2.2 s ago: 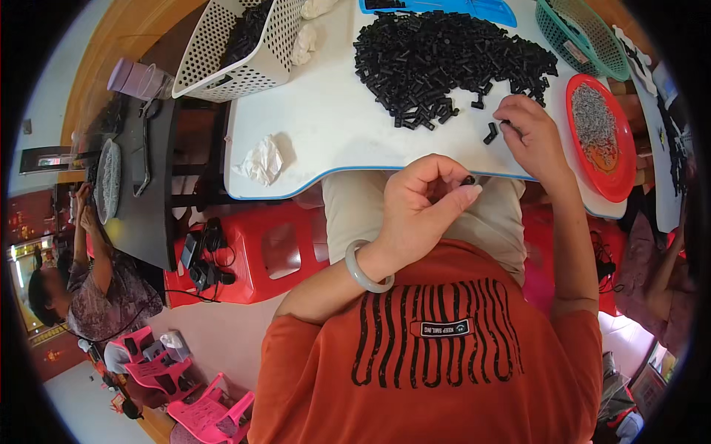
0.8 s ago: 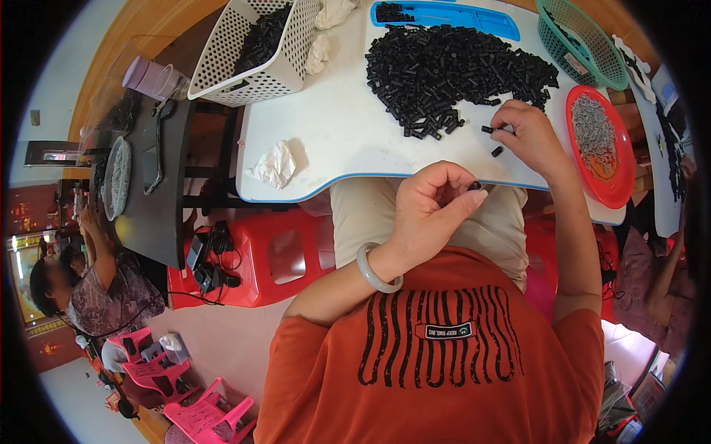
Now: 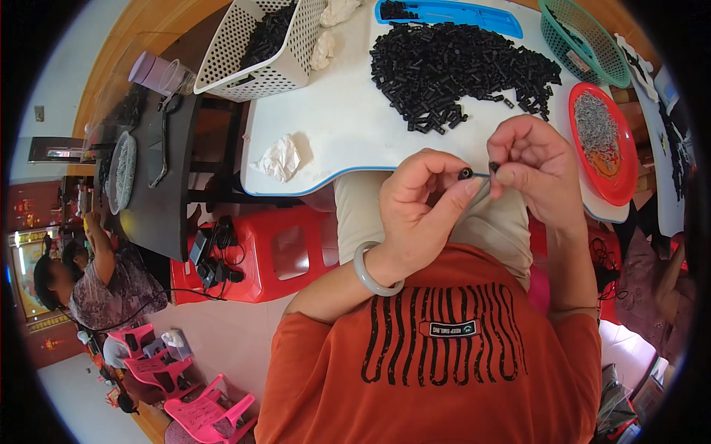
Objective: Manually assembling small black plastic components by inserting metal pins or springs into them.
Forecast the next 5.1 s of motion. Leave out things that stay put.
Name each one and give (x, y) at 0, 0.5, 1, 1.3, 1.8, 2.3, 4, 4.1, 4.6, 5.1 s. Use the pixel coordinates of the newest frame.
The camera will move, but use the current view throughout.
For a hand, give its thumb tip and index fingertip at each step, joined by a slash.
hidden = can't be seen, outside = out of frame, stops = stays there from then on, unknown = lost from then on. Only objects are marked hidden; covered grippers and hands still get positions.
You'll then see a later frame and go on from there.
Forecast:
black plastic tube: (465, 174) (469, 192) (456, 174) (483, 199) (492, 214) (491, 225) hidden hidden (450, 165) (427, 141)
black plastic cap: (493, 168) (486, 170) (479, 172) (497, 179) (501, 202) (501, 220) hidden hidden (452, 162) (428, 137)
left hand: (471, 188)/(465, 171) (471, 200)/(469, 186) (461, 186)/(450, 166) (482, 217)/(475, 189) (489, 235)/(485, 209) (489, 243)/(488, 222) (482, 216)/(487, 202) (480, 216)/(485, 201) (454, 178)/(449, 162) (432, 152)/(426, 141)
right hand: (498, 173)/(494, 138) (486, 202)/(482, 159) (486, 181)/(483, 160) (510, 184)/(507, 167) (510, 211)/(508, 193) (513, 229)/(506, 214) (480, 198)/(472, 207) (477, 196)/(475, 207) (513, 138)/(512, 134) (529, 149)/(528, 140)

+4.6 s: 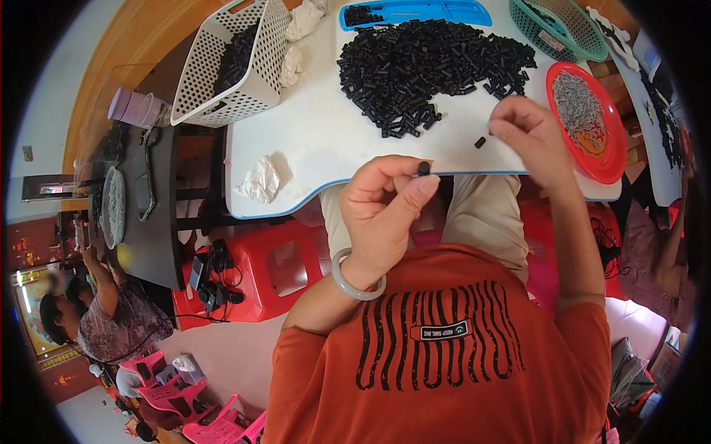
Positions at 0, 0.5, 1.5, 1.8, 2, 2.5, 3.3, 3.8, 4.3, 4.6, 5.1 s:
black plastic tube: (423, 170) (399, 147) hidden hidden hidden hidden hidden hidden hidden hidden hidden
black plastic cap: (424, 166) (399, 144) hidden hidden hidden hidden hidden hidden hidden hidden hidden
black plastic tube: (505, 132) (508, 131) (516, 117) (519, 113) (497, 144) (490, 182) (457, 184) (450, 181) (444, 175) (442, 174) (461, 200)
left hand: (428, 183)/(421, 167) (405, 158)/(398, 147) (214, 68)/(215, 68) (352, 104)/(342, 92) (457, 171)/(455, 152) (479, 198)/(485, 171) (456, 199)/(461, 181) (442, 197)/(443, 181) (437, 188)/(437, 176) (434, 186)/(433, 175) (465, 217)/(466, 200)
right hand: (491, 130)/(490, 126) (510, 138)/(508, 129) (512, 122)/(513, 119) (518, 120)/(518, 106) (503, 145)/(498, 126) (502, 166)/(488, 166) (582, 150)/(584, 146) (588, 153)/(593, 149) (585, 148)/(587, 143) (589, 130)/(586, 124) (547, 162)/(533, 152)

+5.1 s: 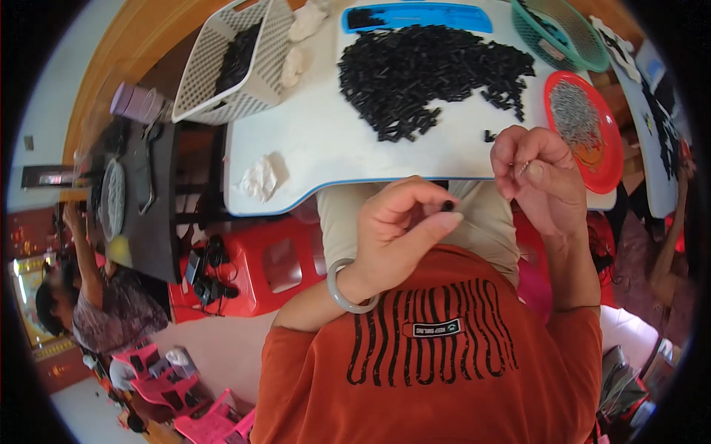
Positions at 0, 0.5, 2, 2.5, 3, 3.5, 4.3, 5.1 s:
black plastic tube: (447, 206) (452, 224) (449, 204) (449, 200) (450, 198) (448, 193) stops
small metal spring: (523, 169) (464, 222) hidden hidden hidden hidden hidden hidden
left hand: (452, 222)/(453, 207) (447, 247)/(447, 226) (458, 220)/(446, 209) (456, 214)/(447, 205) (456, 213)/(447, 204) (451, 207)/(446, 195) stops
right hand: (534, 171)/(521, 162) (479, 232)/(463, 210) (497, 122)/(492, 120) (484, 140)/(483, 129) (475, 119)/(470, 111) (461, 107)/(460, 99) (460, 113)/(460, 102) (469, 114)/(458, 109)

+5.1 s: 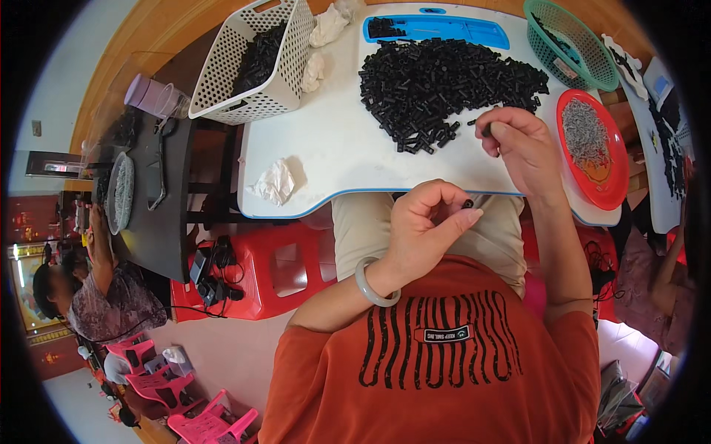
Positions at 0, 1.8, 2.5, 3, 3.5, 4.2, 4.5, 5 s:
black plastic tube: (468, 204) (479, 232) (470, 231) (464, 223) (471, 217) (473, 218) (472, 227) hidden
black plastic cap: (488, 130) (490, 218) (477, 228) (478, 217) (478, 208) (481, 210) (478, 226) hidden
left hand: (468, 217)/(466, 207) (481, 248)/(479, 235) (472, 244)/(462, 238) (465, 236)/(463, 226) (462, 237)/(460, 225) (465, 235)/(461, 224) (476, 245)/(474, 234) (478, 245)/(476, 240)
right hand: (491, 130)/(480, 125) (505, 227)/(480, 204) (478, 232)/(464, 215) (473, 222)/(457, 206) (491, 217)/(470, 183) (505, 213)/(488, 201) (482, 220)/(471, 235) (472, 234)/(476, 242)

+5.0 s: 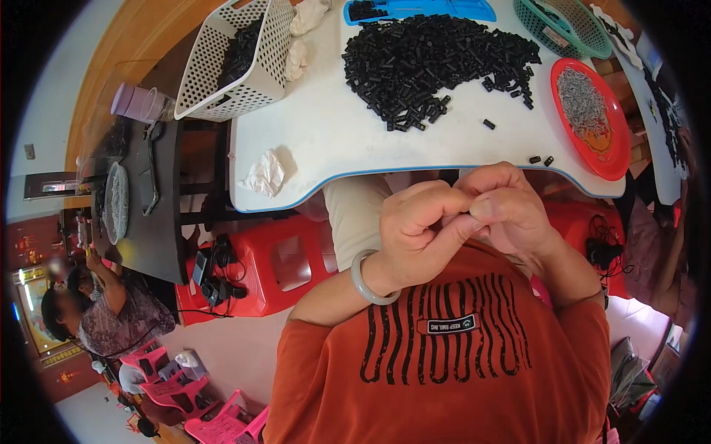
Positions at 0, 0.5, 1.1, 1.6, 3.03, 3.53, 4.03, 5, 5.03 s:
left hand: (478, 220)/(475, 214) (462, 201)/(463, 193) (228, 60)/(209, 59) (411, 213)/(411, 211) (393, 197)/(391, 195) (391, 198)/(389, 196) (409, 207)/(406, 204) (418, 206)/(415, 202) (421, 206)/(418, 202)
right hand: (470, 208)/(476, 217) (460, 190)/(467, 207) (397, 244)/(405, 243) (257, 318)/(256, 283) (286, 343)/(293, 320) (283, 343)/(292, 321) (286, 324)/(300, 304) (450, 162)/(452, 154) (472, 136)/(474, 127)

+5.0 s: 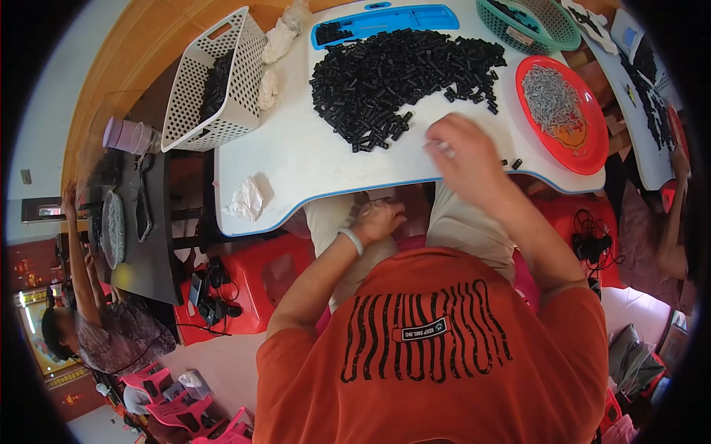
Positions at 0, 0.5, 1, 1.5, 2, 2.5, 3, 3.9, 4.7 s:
black plastic tube: (449, 131) (446, 129) (452, 183) (431, 202) (412, 195) (417, 197) (419, 199) (446, 227) (428, 211)
left hand: (399, 219)/(396, 214) (430, 219)/(430, 212) (441, 211)/(428, 180) (435, 213)/(431, 196) (419, 203)/(419, 195) (425, 204)/(423, 197) (425, 207)/(424, 198) (440, 243)/(433, 233) (430, 227)/(426, 213)
right hand: (432, 149)/(433, 140) (450, 138)/(446, 128) (455, 201)/(448, 177) (442, 198)/(424, 186) (567, 137)/(570, 130) (563, 141)/(565, 137) (562, 143)/(563, 139) (449, 230)/(441, 221) (520, 143)/(517, 131)

